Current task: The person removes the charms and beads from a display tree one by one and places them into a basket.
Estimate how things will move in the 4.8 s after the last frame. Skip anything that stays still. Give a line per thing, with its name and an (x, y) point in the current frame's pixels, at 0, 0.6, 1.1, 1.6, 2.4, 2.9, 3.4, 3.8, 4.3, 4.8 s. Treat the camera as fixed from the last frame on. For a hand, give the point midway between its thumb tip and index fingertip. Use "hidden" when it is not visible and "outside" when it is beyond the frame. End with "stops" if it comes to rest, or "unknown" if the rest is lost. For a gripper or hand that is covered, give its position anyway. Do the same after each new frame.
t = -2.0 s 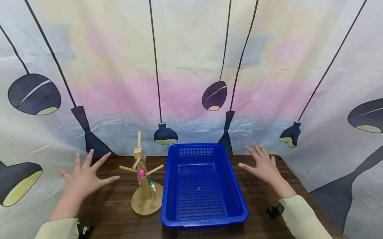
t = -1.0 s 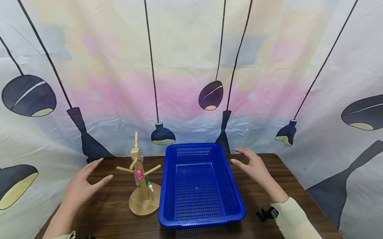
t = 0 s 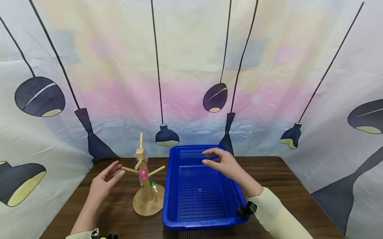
pink charm keychain: (144, 175) (144, 175) (144, 175) (144, 175) (143, 175) (143, 174) (142, 175) (141, 178) (139, 180) (140, 182)
left hand: (115, 167) (120, 167) (123, 167) (126, 167) stops
right hand: (199, 158) (175, 161) (156, 163) (143, 163) (138, 163) (137, 164) (137, 165) (136, 167) (134, 170) (135, 171)

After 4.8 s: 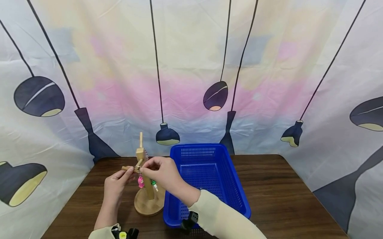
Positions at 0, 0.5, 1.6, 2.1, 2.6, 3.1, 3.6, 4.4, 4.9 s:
pink charm keychain: (141, 181) (153, 184) (179, 188) (180, 189) (183, 189) (185, 187) (186, 184) (188, 181) (188, 181)
right hand: (135, 171) (148, 174) (175, 179) (176, 180) (179, 180) (182, 177) (185, 173) (190, 173) (192, 173)

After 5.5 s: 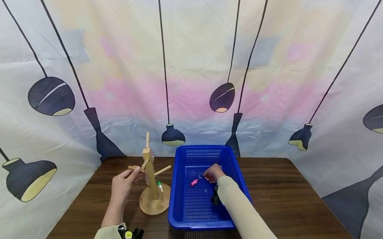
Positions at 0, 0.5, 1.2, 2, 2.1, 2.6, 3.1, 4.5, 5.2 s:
left hand: (135, 167) (135, 168) (136, 168) (135, 168) (135, 168) (136, 168) (135, 168) (143, 161) (149, 161)
right hand: (199, 176) (198, 174) (185, 162) (167, 166) (166, 166) (163, 167) (163, 170) (151, 183) (146, 184)

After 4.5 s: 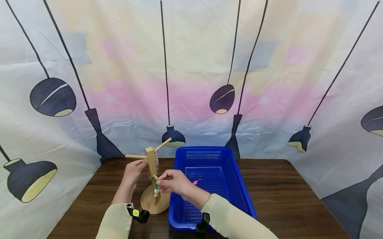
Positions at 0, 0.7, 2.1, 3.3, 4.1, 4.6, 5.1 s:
left hand: (144, 161) (149, 162) (129, 150) unknown

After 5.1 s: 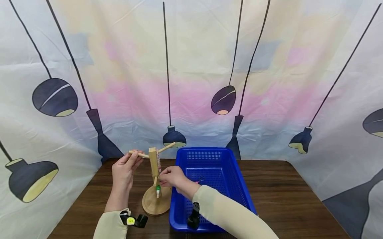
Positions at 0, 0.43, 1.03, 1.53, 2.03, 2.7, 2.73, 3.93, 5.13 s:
green and white charm keychain: (158, 191) (157, 192) (156, 195) (157, 197) (160, 198) (165, 190) (166, 190) (187, 181) (189, 195)
right hand: (153, 179) (153, 180) (152, 182) (152, 186) (154, 185) (161, 176) (162, 175) (184, 171) (190, 185)

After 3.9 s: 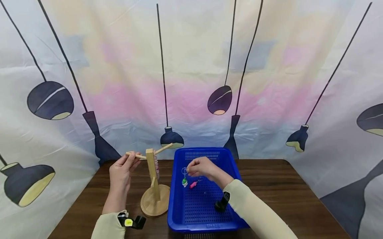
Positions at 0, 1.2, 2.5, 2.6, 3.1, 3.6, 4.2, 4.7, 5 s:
green and white charm keychain: (185, 182) (187, 196) (194, 196) stops
right hand: (182, 171) (188, 185) (199, 187) (199, 187) (200, 187) (200, 187) (199, 185) (195, 177) (189, 173)

